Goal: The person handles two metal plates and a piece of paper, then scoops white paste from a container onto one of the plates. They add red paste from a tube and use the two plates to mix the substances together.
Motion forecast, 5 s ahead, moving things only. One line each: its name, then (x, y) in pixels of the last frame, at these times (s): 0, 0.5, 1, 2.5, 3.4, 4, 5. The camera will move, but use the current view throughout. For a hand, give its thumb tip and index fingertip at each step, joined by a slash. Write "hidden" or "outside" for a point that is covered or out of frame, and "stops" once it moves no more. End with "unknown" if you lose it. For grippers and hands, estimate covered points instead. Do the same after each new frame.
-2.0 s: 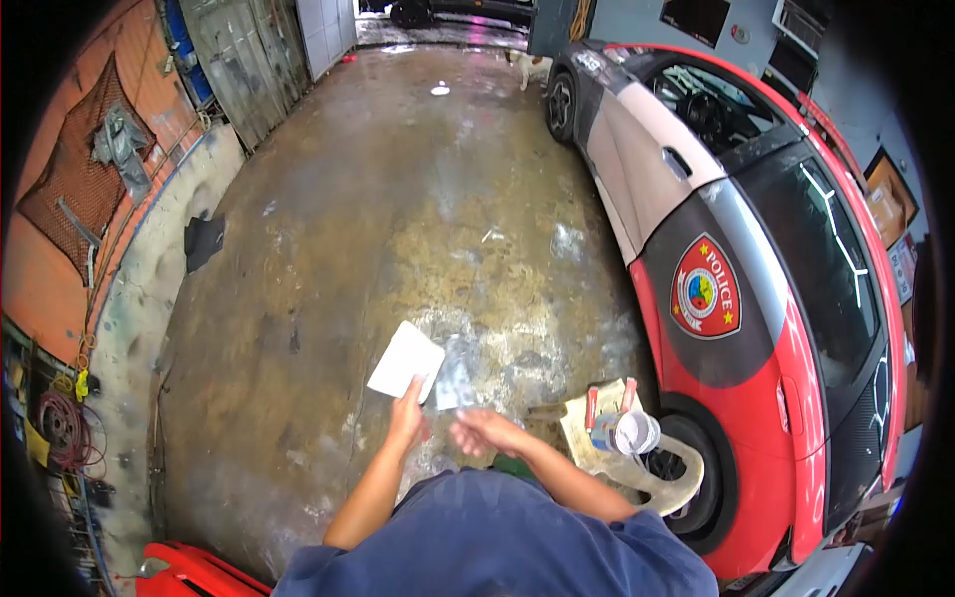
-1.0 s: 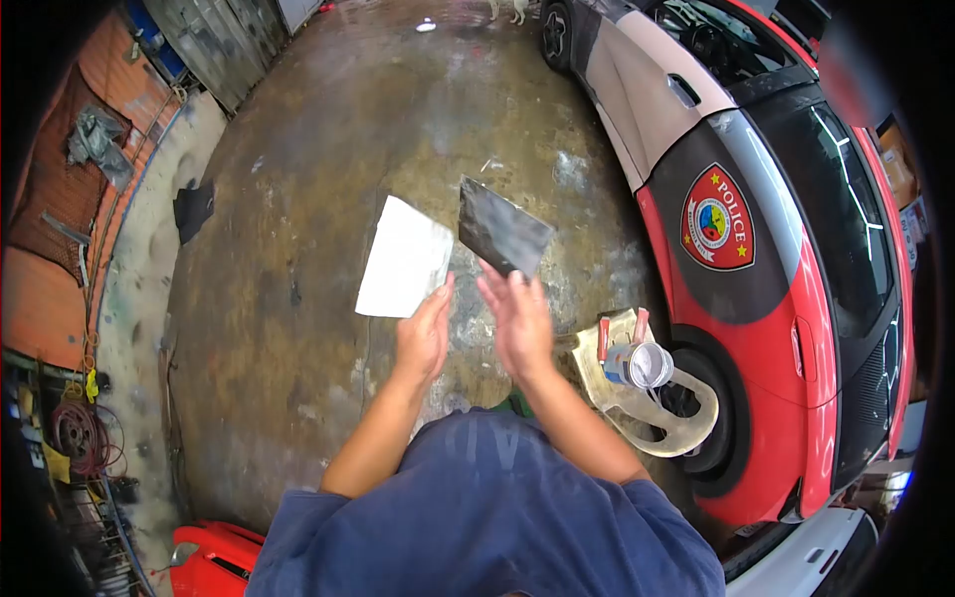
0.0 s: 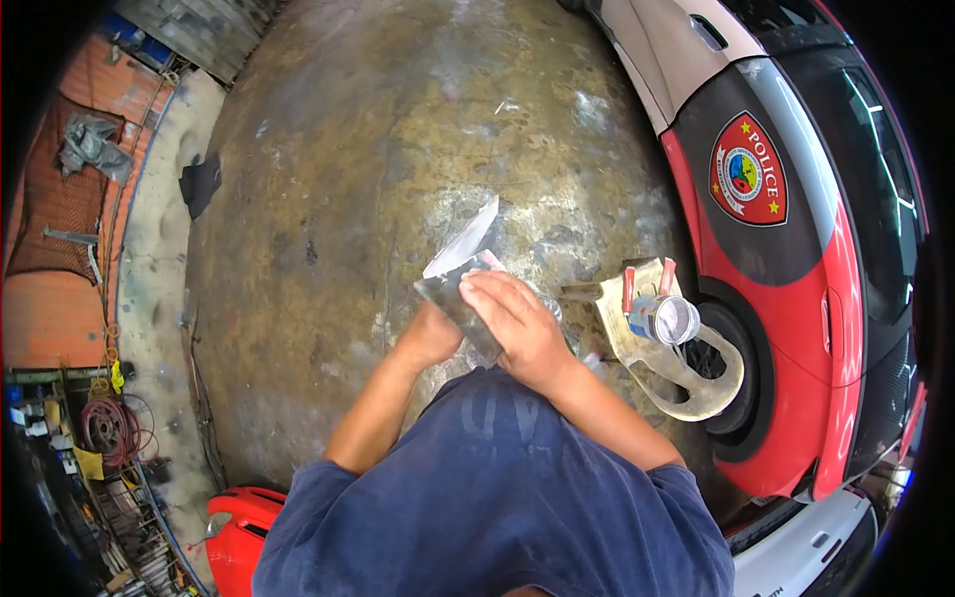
smooth shiny metal plate: (463, 242) (455, 257) (463, 291) (458, 267) (471, 303) (427, 288) (458, 294)
mottled dark metal plate: (458, 300) (435, 339) hidden (439, 349) (502, 259) hidden (480, 278)
left hand: (479, 303)/(488, 279) (472, 300)/(464, 244) (474, 334)/(473, 277) (469, 338)/(477, 307) (478, 332)/(470, 278) (391, 292)/(420, 274) (475, 314)/(468, 264)
right hand: (486, 320)/(466, 290) (463, 361)/(432, 343) (511, 290)/(495, 257) (468, 352)/(445, 325) (496, 294)/(496, 249) (511, 317)/(502, 286) (490, 304)/(480, 267)

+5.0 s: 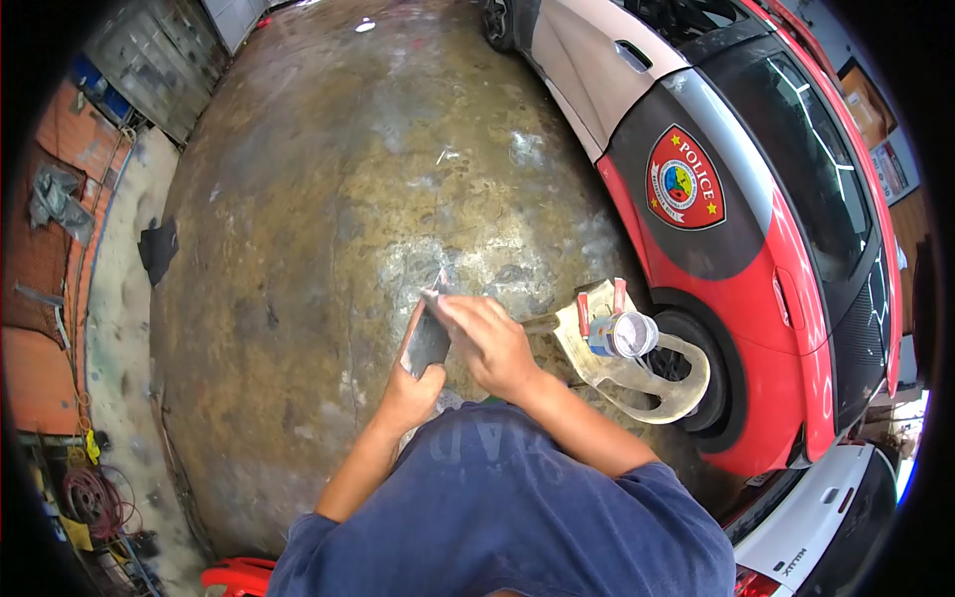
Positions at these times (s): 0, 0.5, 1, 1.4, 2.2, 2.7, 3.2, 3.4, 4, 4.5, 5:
smooth shiny metal plate: (427, 334) (423, 340) (394, 341) (363, 328) (377, 169) (372, 128) (348, 125) (349, 127) (347, 134) (359, 125) (350, 134)
mottled dark metal plate: (445, 316) (439, 315) (434, 313) (429, 311) (392, 139) (394, 115) (401, 92) (404, 83) (425, 113) (390, 162) (385, 192)
left hand: (445, 350)/(432, 306) (443, 359)/(419, 309) (424, 366)/(406, 319) (334, 327)/(354, 313) (396, 172)/(387, 152) (384, 139)/(386, 117) (351, 143)/(365, 118) (333, 120)/(355, 125) (338, 135)/(349, 142) (354, 131)/(364, 128) (328, 147)/(350, 130)
right hand: (457, 339)/(444, 306) (445, 337)/(438, 299) (410, 344)/(399, 317) (432, 326)/(416, 294) (393, 154)/(379, 133) (391, 129)/(391, 100) (355, 108)/(359, 93) (402, 86)/(407, 80) (437, 97)/(452, 97) (394, 139)/(414, 141) (396, 127)/(386, 115)

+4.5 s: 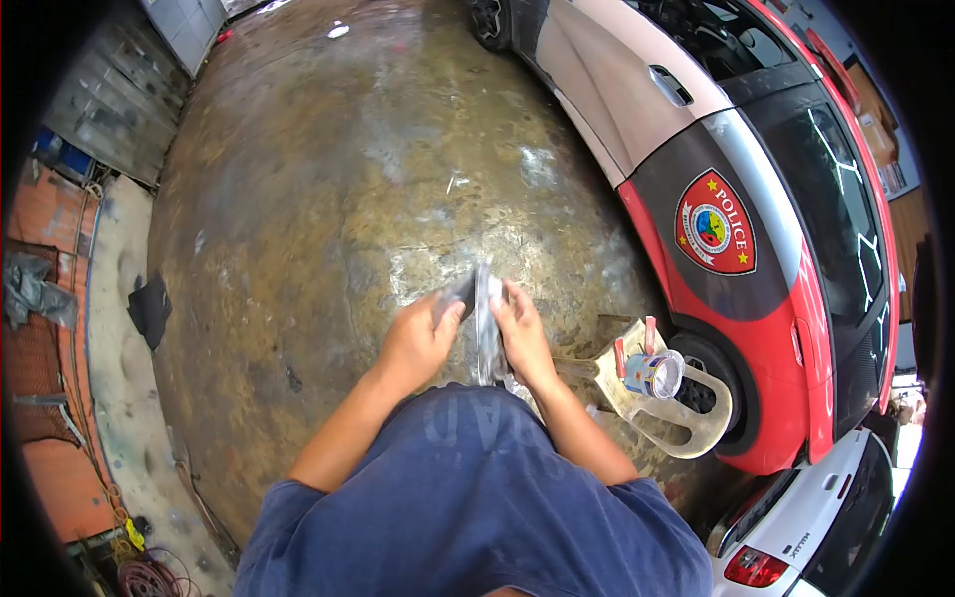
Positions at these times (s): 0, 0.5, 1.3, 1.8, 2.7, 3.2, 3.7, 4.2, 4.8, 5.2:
smooth shiny metal plate: (455, 297) (435, 296) (401, 392) (347, 381) (291, 276) (378, 241) (320, 283) (204, 347) (250, 311) (237, 313)
mottled dark metal plate: (486, 322) (468, 334) (448, 347) (353, 344) (272, 284) (279, 270) (275, 260) (250, 253) (240, 255) (265, 271)
left hand: (455, 314)/(459, 296) (406, 316)/(434, 291) (398, 398)/(377, 383) (343, 391)/(344, 386) (282, 318)/(291, 311) (281, 318)/(284, 312) (254, 275)/(254, 244) (242, 317)/(239, 250) (242, 306)/(229, 246) (246, 296)/(238, 253)
right hand: (493, 299)/(505, 282) (525, 325)/(510, 308) (456, 340)/(454, 338) (362, 340)/(362, 341) (289, 302)/(286, 311) (373, 252)/(383, 230) (328, 308)/(316, 278) (223, 367)/(193, 342) (273, 325)/(242, 293) (264, 334)/(234, 298)

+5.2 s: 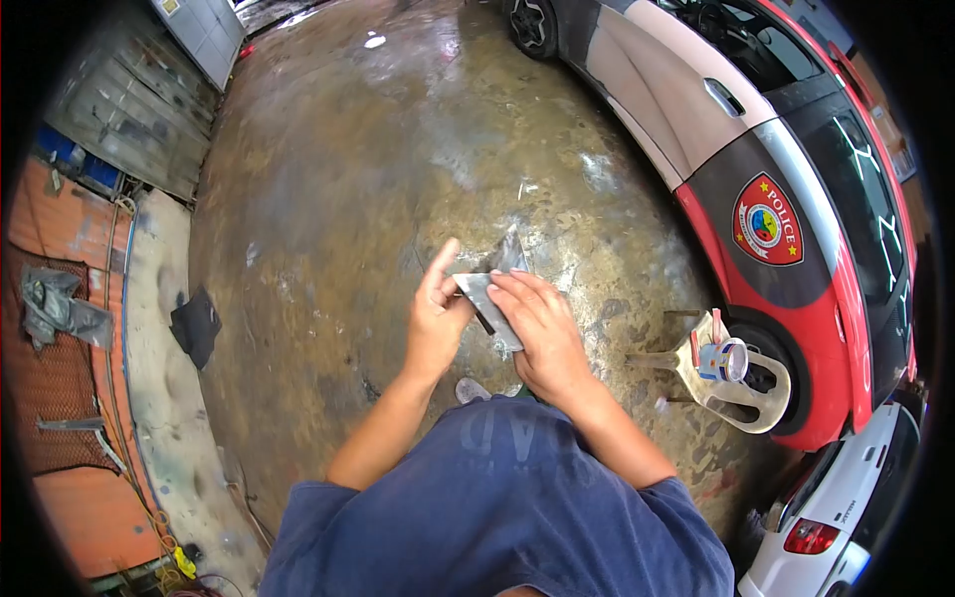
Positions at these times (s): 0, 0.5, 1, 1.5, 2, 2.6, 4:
smooth shiny metal plate: (491, 307) (488, 307) (480, 289) (502, 278) (494, 310) (483, 354) (741, 307)
mottled dark metal plate: (504, 263) (475, 295) (463, 302) (475, 302) (475, 278) (483, 285) (730, 335)
left hand: (477, 291)/(458, 242) (483, 303)/(468, 256) (476, 307)/(460, 265) (472, 306)/(467, 268) (455, 297)/(454, 284) (501, 342)/(473, 278) (741, 383)/(719, 277)
right hand: (524, 330)/(500, 289) (499, 328)/(487, 284) (490, 307)/(479, 270) (500, 286)/(499, 253) (513, 320)/(514, 291) (493, 374)/(482, 340) (738, 315)/(740, 294)

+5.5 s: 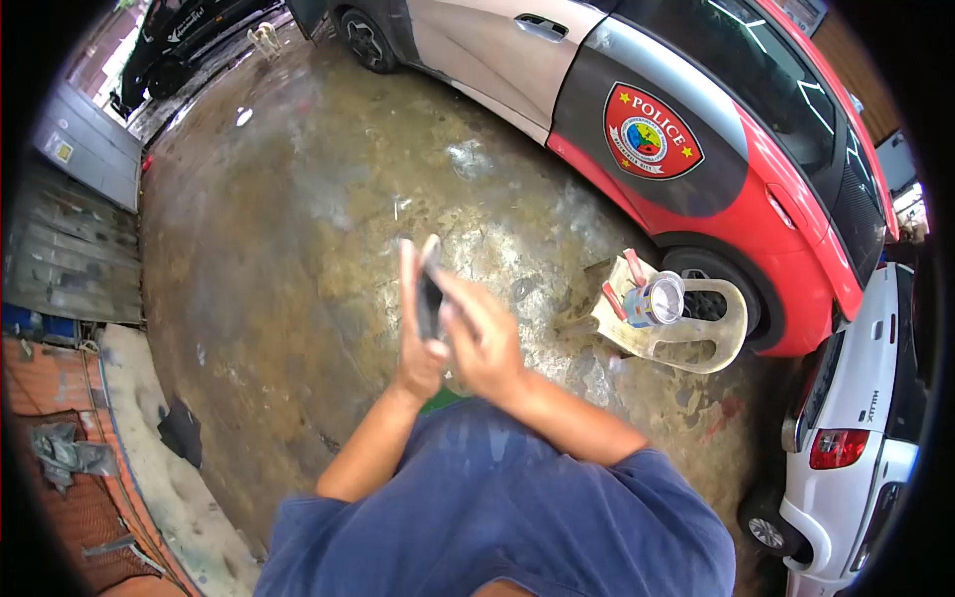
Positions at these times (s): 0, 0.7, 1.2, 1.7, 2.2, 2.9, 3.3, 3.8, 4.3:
smooth shiny metal plate: (451, 298) (477, 274) (466, 296) (453, 309) (496, 245) (510, 318) (508, 312) (442, 384) (476, 316)
mottled dark metal plate: (428, 298) (450, 282) (444, 269) (433, 256) (452, 298) (416, 290) (452, 319) (461, 300) (454, 316)
left hand: (428, 345)/(399, 238) (446, 323)/(418, 226) (468, 349)/(421, 224) (449, 325)/(412, 222) (438, 320)/(440, 239) (381, 295)/(392, 279) (428, 306)/(418, 275) (466, 344)/(454, 290) (471, 344)/(456, 278)
right hand: (447, 309)/(442, 280) (465, 284)/(466, 253) (468, 300)/(463, 274) (463, 315)/(458, 284) (495, 254)/(492, 232) (501, 328)/(491, 294) (506, 322)/(494, 286) (463, 401)/(431, 382) (477, 323)/(468, 294)

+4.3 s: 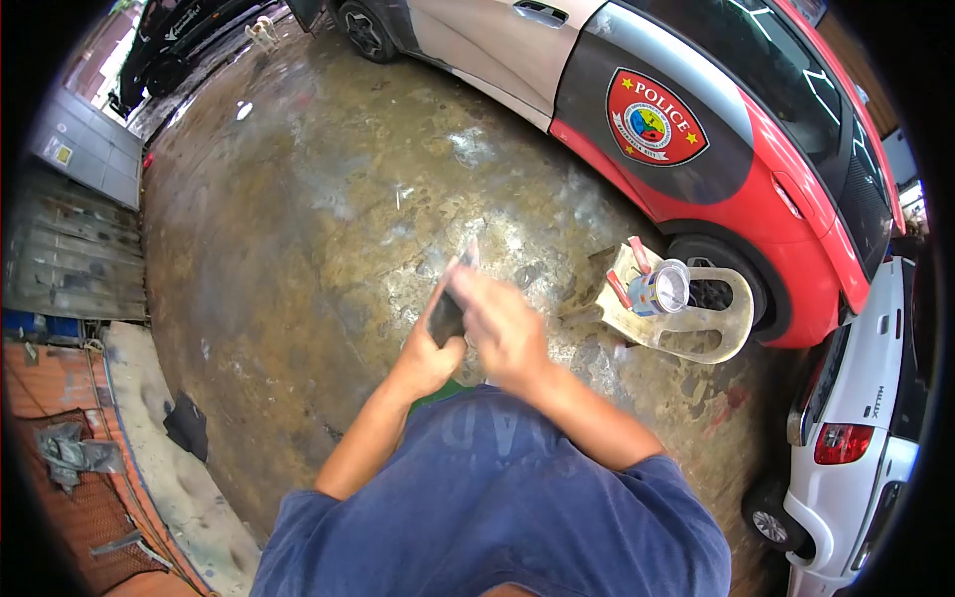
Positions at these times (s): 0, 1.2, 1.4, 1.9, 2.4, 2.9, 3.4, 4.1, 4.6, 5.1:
smooth shiny metal plate: (470, 306) (522, 281) (474, 312) (474, 281) (451, 304) (426, 329) (513, 321) (537, 239) (503, 319) (534, 327)
mottled dark metal plate: (449, 306) (447, 302) (449, 299) (454, 294) (439, 282) (441, 266) (431, 302) (478, 323) (453, 275) (488, 308)
left hand: (467, 335)/(451, 267) (421, 294)/(417, 268) (446, 299)/(446, 269) (471, 325)/(463, 268) (455, 324)/(439, 254) (460, 322)/(439, 260) (390, 297)/(424, 296) (470, 344)/(475, 315) (456, 308)/(463, 291) (446, 278)/(453, 274)
right hand: (472, 313)/(462, 283) (526, 295)/(509, 262) (474, 330)/(467, 287) (474, 312)/(462, 281) (460, 305)/(443, 281) (438, 326)/(424, 296) (509, 343)/(504, 304) (552, 207)/(561, 193) (512, 291)/(502, 289) (533, 298)/(531, 294)

